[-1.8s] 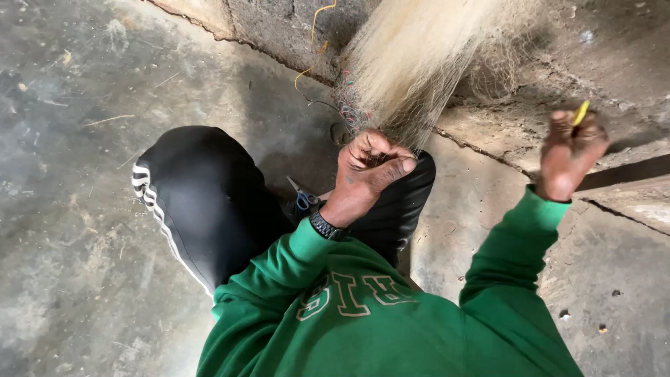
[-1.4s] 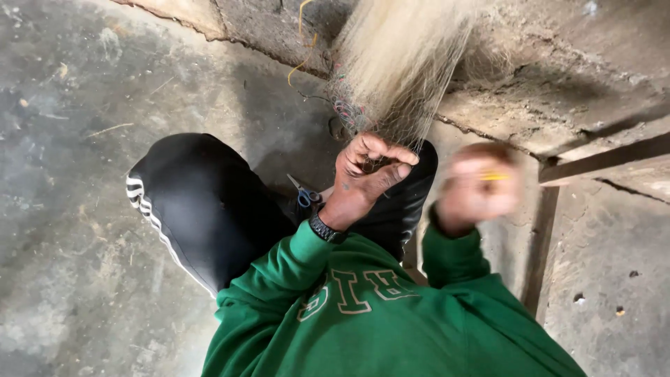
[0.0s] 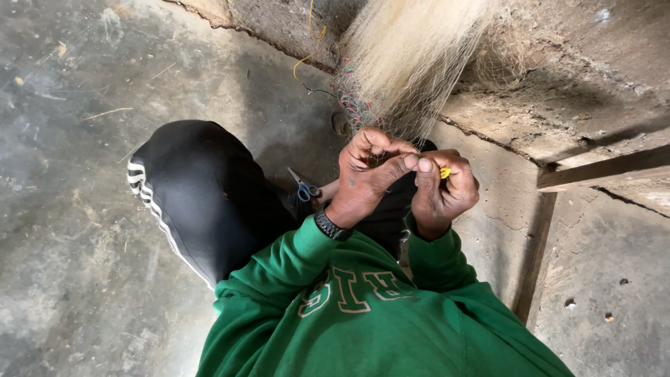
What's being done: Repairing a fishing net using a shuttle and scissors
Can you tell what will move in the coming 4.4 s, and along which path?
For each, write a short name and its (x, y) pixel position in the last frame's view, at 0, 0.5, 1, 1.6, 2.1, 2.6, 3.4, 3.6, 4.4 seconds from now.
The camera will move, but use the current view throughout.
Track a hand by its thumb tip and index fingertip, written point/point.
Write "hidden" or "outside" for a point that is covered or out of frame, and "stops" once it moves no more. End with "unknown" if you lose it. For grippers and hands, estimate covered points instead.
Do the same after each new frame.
yellow netting shuttle: (446, 173) (455, 184) (496, 214) (503, 232) (493, 237) (489, 240) (489, 242) (490, 238) (419, 159)
left hand: (414, 163)/(389, 151) (409, 156)/(380, 145) (411, 157)/(379, 148) (413, 157)/(382, 152) (415, 157)/(384, 155) (414, 155)/(384, 153) (413, 155)/(380, 154) (407, 155)/(373, 151) (407, 164)/(372, 163)
right hand: (427, 156)/(424, 165) (436, 180)/(433, 170) (496, 230)/(475, 217) (488, 236)/(468, 227) (479, 241)/(461, 235) (475, 245)/(459, 239) (474, 247)/(460, 241) (474, 238)/(459, 230) (416, 160)/(427, 157)

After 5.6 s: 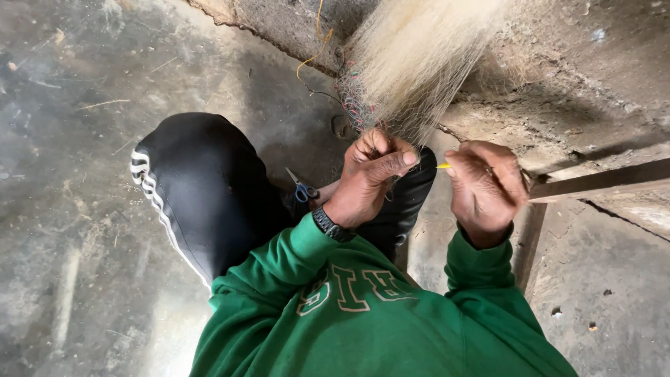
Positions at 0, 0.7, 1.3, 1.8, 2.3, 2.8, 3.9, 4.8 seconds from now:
yellow netting shuttle: (445, 165) (457, 219) (441, 189) (431, 162) (430, 162) (431, 158) (428, 160) (484, 182)
right hand: (444, 157)/(447, 159) (438, 230)/(442, 226) (444, 196)/(435, 188) (427, 162)/(435, 161) (427, 162)/(434, 157) (433, 159)/(440, 157) (429, 167)/(438, 154) (489, 183)/(488, 175)

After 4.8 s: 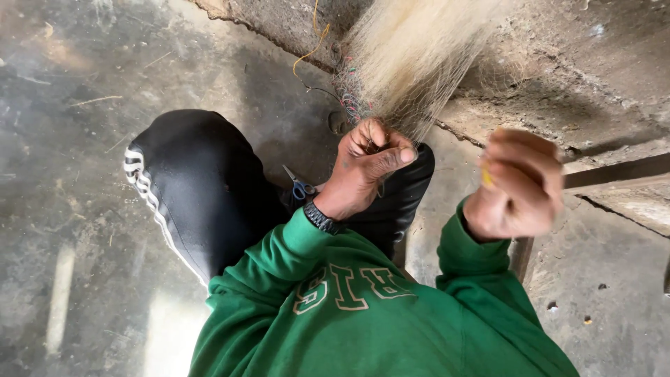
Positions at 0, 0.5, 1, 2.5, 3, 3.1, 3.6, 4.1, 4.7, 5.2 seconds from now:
yellow netting shuttle: (487, 178) (434, 158) (536, 211) (465, 201) (423, 161) (424, 163) (424, 164) (427, 194) (468, 167) (549, 226)
left hand: (410, 155)/(374, 152) (412, 159)/(383, 149) (415, 159)/(383, 150) (413, 187)/(384, 156) (431, 192)/(392, 180) (431, 193)/(393, 180) (407, 156)/(406, 163) (408, 153)/(399, 149) (405, 165)/(398, 147) (404, 160)/(396, 158)
right hand: (491, 180)/(490, 171) (436, 156)/(441, 153) (569, 216)/(549, 214) (463, 210)/(454, 210) (425, 165)/(435, 163) (426, 164)/(435, 164) (414, 169)/(422, 160) (425, 209)/(439, 212) (490, 159)/(482, 152) (563, 232)/(548, 225)

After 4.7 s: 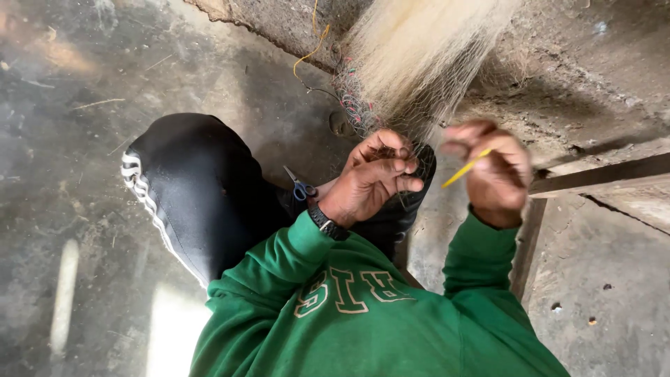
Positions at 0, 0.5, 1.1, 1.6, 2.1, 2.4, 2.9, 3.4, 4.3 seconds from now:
yellow netting shuttle: (467, 168) (549, 227) (450, 183) (448, 178) (448, 165) (442, 168) (572, 229) (445, 267) (411, 163)
pale fishing net: (410, 65) (414, 74) (418, 82) (417, 81) (418, 78) (419, 77) (421, 77) (413, 72) (407, 74)
left hand: (404, 167)/(396, 148) (403, 161)/(394, 160) (394, 168)/(403, 155) (396, 174)/(404, 156) (400, 179)/(406, 157) (403, 184)/(405, 156) (414, 182)/(404, 167) (423, 191)/(386, 155) (394, 162)/(394, 140)
right hand: (489, 160)/(481, 153) (563, 234)/(548, 227) (457, 183)/(461, 190) (452, 175)/(453, 183) (456, 170)/(454, 158) (448, 174)/(445, 163) (600, 234)/(587, 226) (431, 274)/(427, 268) (426, 164)/(410, 152)

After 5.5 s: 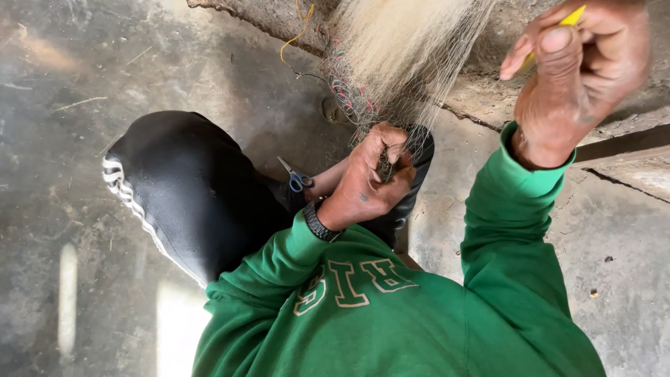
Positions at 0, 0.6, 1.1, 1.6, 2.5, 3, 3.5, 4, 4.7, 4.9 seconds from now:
yellow netting shuttle: (552, 38) (442, 273) (424, 161) (421, 169) (520, 273) (589, 244) (458, 163) (447, 145) (404, 296) (414, 229)
pale fishing net: (400, 61) (398, 55) (398, 56) (399, 56) (398, 54) (399, 55) (404, 49) (406, 45) (397, 45) (394, 39)
left hand: (407, 165)/(400, 157) (411, 172)/(382, 147) (412, 208)/(384, 160) (378, 168)/(395, 151) (391, 157)/(391, 146) (389, 161)/(387, 144) (393, 172)/(391, 144) (402, 176)/(397, 147) (422, 173)/(387, 160) (406, 190)/(377, 154)
right hand: (558, 26)/(563, 26) (457, 258)/(454, 264) (428, 154)/(438, 168) (418, 175)/(429, 159) (547, 309)/(543, 311) (632, 273)/(608, 248) (459, 169)/(470, 152) (448, 149)/(463, 122) (414, 274)/(410, 276) (413, 217)/(410, 225)

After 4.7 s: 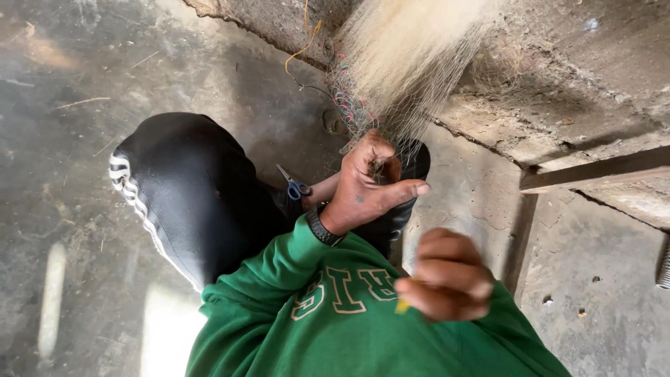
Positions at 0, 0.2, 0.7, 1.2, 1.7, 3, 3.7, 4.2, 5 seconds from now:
yellow netting shuttle: (404, 303) (415, 239) (421, 163) (421, 172) (459, 265) (425, 262) (403, 156) (442, 168) (523, 192)
left hand: (424, 186)/(390, 172) (408, 201)/(381, 166) (429, 210)/(396, 180) (394, 161)/(398, 170) (390, 167)/(390, 156) (409, 184)/(383, 167) (384, 142)/(394, 158) (395, 146)/(397, 159) (401, 154)/(391, 164)
right hand: (414, 282)/(411, 284) (414, 227)/(410, 235) (412, 173)/(430, 163) (410, 172)/(428, 155) (445, 254)/(446, 265) (411, 277)/(412, 282) (427, 157)/(404, 151) (421, 151)/(398, 144) (548, 199)/(547, 192)

